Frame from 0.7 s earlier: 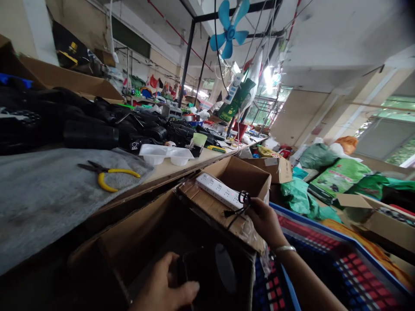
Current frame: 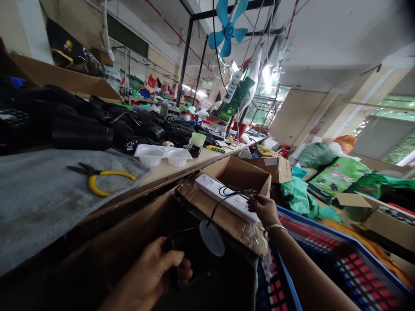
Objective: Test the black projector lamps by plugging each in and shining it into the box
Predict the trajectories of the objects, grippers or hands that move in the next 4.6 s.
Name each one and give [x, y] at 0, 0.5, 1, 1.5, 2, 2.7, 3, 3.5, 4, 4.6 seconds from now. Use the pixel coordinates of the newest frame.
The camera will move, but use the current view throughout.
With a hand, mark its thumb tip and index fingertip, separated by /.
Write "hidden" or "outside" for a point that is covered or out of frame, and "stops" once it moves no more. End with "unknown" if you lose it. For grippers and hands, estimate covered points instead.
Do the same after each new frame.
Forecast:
black projector lamp with cord: [202, 251] [208, 245] [212, 234] [213, 234] [216, 234] stops
left hand: [186, 251]/[178, 245] [191, 250]/[186, 237] [192, 248]/[189, 233] [188, 251]/[186, 233] [189, 252]/[188, 234] [188, 251]/[189, 232] [187, 252]/[187, 232] [187, 252]/[186, 234] [187, 252]/[188, 231] [187, 252]/[189, 230]
right hand: [248, 194]/[249, 199] [237, 190]/[239, 195] [236, 196]/[235, 196] stops

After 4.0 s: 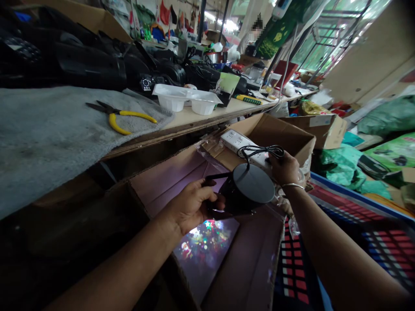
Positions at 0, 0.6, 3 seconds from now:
black projector lamp with cord: [246, 191] [246, 190] [239, 206]
left hand: [216, 200]/[217, 182] [216, 200]/[218, 182] [223, 227]/[220, 200]
right hand: [269, 155]/[270, 155] [268, 156]/[270, 157] [306, 211]/[285, 196]

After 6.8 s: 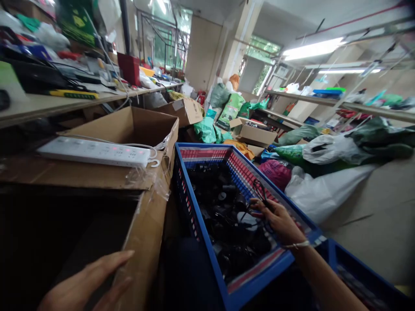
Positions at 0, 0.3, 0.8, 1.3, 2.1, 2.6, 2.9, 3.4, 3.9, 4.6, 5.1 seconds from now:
black projector lamp with cord: [244, 228] [225, 239] outside [97, 253] [22, 236] [65, 221] [65, 223] [79, 217] [85, 192] [91, 191] [91, 191]
right hand: [256, 203]/[251, 203] [325, 194]/[287, 188] outside/[143, 207] [97, 273]/[114, 227] [143, 191]/[152, 197] [118, 141]/[116, 144] [120, 141]/[117, 145] [118, 145]/[117, 148] [118, 148]/[118, 147] [118, 150]/[117, 148] [115, 149]/[114, 147]

